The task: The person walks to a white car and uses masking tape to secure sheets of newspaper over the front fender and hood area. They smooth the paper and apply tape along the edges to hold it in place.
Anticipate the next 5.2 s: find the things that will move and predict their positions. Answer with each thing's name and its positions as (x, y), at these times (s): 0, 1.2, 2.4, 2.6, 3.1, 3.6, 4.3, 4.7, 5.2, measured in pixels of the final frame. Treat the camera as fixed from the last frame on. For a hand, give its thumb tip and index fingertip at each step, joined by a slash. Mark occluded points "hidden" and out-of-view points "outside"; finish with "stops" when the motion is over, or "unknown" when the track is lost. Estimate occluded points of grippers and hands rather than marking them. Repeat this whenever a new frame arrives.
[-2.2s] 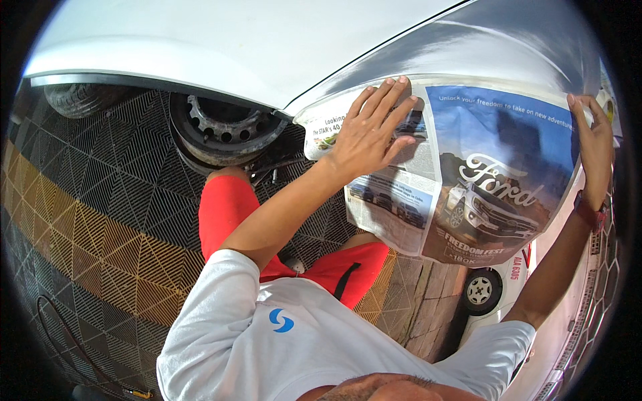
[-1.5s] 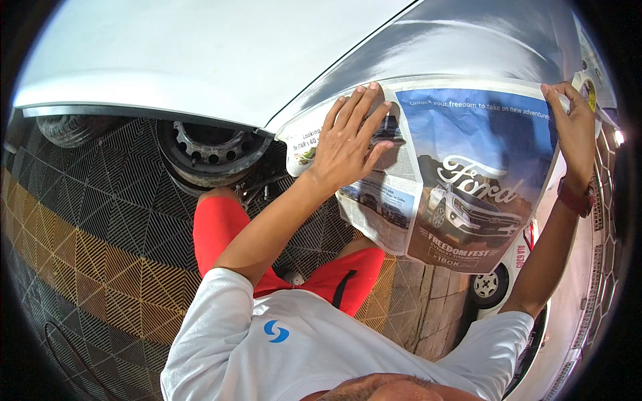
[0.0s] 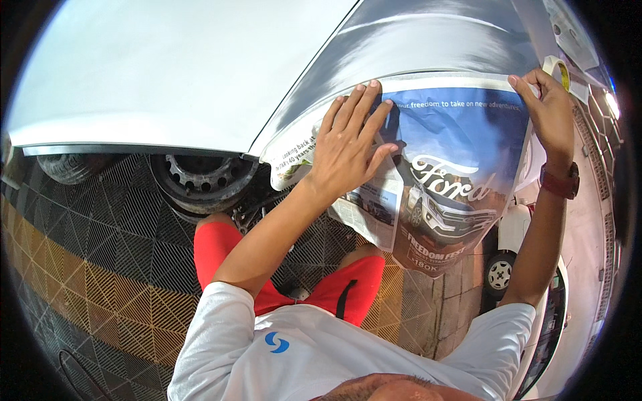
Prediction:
newspaper sheet with blue Ford ad: (411, 168) (424, 167) (435, 167) (436, 167) (434, 168) (438, 171) (439, 169) (438, 176) (451, 174)
masking tape roll: (557, 75) (558, 85) (558, 109) (552, 97) (546, 90) (550, 111) (542, 105) (542, 107) (545, 132)
right hand: (513, 78)/(526, 91) (512, 83)/(522, 89) (514, 103)/(521, 112) (511, 90)/(517, 100) (505, 86)/(512, 89) (508, 106)/(513, 113) (504, 90)/(508, 98) (504, 92)/(508, 100) (509, 116)/(510, 120)

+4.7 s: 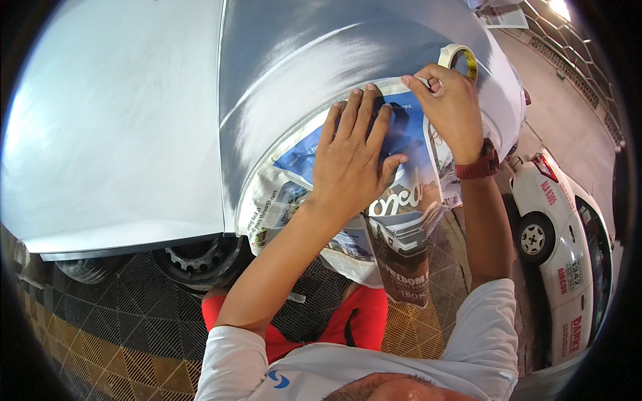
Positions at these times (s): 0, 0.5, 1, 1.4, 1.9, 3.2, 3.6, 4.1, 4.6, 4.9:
newspaper sheet with blue Ford ad: (371, 200) (379, 196) stops
masking tape roll: (459, 64) (472, 91) (462, 82) (461, 80) (460, 83) (455, 80) (455, 80) (454, 79) (454, 94) (452, 95)
right hand: (408, 78)/(420, 82) (419, 101)/(426, 103) (414, 82)/(421, 90) (412, 83)/(419, 91) (414, 88)/(419, 95) (411, 91)/(419, 97) (411, 88)/(419, 96) (410, 85)/(416, 94) stops

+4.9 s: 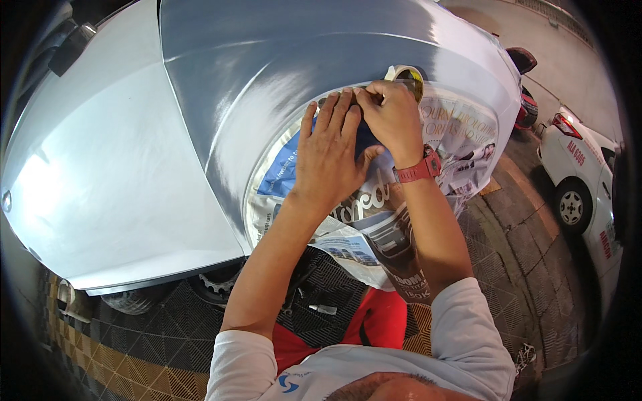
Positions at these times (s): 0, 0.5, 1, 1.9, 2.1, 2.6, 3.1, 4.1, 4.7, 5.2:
newspaper sheet with blue Ford ad: (351, 204) (343, 197) (347, 194) (342, 206) (338, 203) (334, 201) (339, 203) (335, 208) stops
masking tape roll: (404, 83) (456, 165) (473, 213) (464, 208) (465, 209) (463, 205) (467, 212) (397, 98) (399, 98) (403, 97)
left hand: (383, 146)/(355, 101) (302, 128)/(302, 114) (314, 116)/(315, 106) (341, 126)/(338, 90) (321, 132)/(321, 97) (300, 145)/(296, 117) (327, 127)/(319, 101) (311, 143)/(312, 112) stops
right hand: (359, 90)/(366, 99) (409, 178)/(415, 180) (434, 221)/(439, 227) (424, 219)/(430, 227) (428, 220)/(431, 229) (426, 216)/(428, 226) (427, 222)/(430, 229) (358, 98)/(368, 94) (345, 109)/(352, 104) (344, 109)/(349, 105)

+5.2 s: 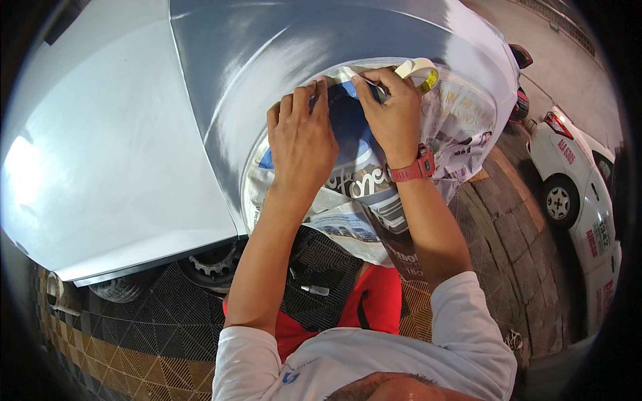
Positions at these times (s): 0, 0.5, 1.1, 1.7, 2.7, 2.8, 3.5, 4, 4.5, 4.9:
masking tape roll: (418, 76) (419, 73) (416, 62) (416, 62) (420, 66) (420, 65) (461, 100) (477, 110) (445, 215) (362, 259)
left hand: (323, 110)/(324, 80) (324, 110)/(323, 80) (330, 104)/(331, 76) (336, 105)/(346, 69) (341, 102)/(358, 68) (341, 102)/(358, 68) (367, 87)/(373, 66) (297, 106)/(302, 92) (234, 237)/(231, 230) (250, 240)/(254, 241)
right hand: (358, 82)/(363, 80) (359, 77)/(365, 76) (364, 67)/(372, 74) (367, 66)/(375, 73) (374, 64)/(378, 74) (374, 65)/(378, 73) (422, 86)/(425, 99) (445, 103)/(440, 109) (410, 255)/(413, 245) (340, 290)/(344, 288)

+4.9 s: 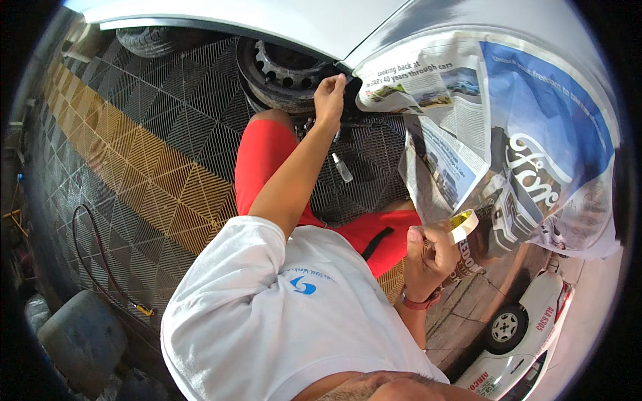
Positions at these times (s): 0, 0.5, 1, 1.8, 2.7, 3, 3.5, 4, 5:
masking tape roll: (460, 227) (450, 215) (431, 204) (416, 195) (400, 176) (407, 201) (409, 209) (394, 156) (404, 116)
left hand: (341, 76)/(341, 80) (362, 71)/(359, 76) (366, 76)/(366, 83) (369, 73)/(365, 82) (379, 65)/(373, 80) (379, 67)/(359, 88) (386, 60)/(361, 88) (367, 73)/(365, 75) (370, 76)/(369, 80)
right hand: (411, 227)/(416, 230) (404, 218)/(410, 221) (388, 209)/(396, 216) (376, 204)/(382, 205) (369, 164)/(382, 150) (374, 188)/(385, 179) (373, 198)/(380, 192) (364, 143)/(366, 139) (380, 67)/(406, 79)

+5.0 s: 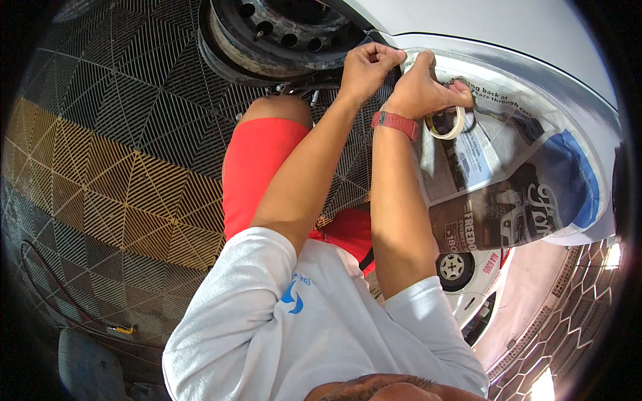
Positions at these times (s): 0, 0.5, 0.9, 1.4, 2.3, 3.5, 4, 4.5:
masking tape roll: (445, 120) (451, 117) (450, 116) (449, 116) (449, 115) (445, 112) (443, 110) (431, 109)
left hand: (403, 55)/(397, 57) (404, 57)/(399, 59) (405, 57)/(399, 60) (404, 57)/(400, 61) (405, 57)/(401, 61) (403, 58)/(401, 58) (401, 56)/(400, 57) (390, 54)/(388, 56)
right hand: (431, 56)/(455, 80) (430, 53)/(456, 77) (429, 51)/(455, 75) (425, 52)/(452, 76) (428, 54)/(454, 75) (424, 54)/(450, 73) (421, 51)/(447, 68) (403, 52)/(430, 69)

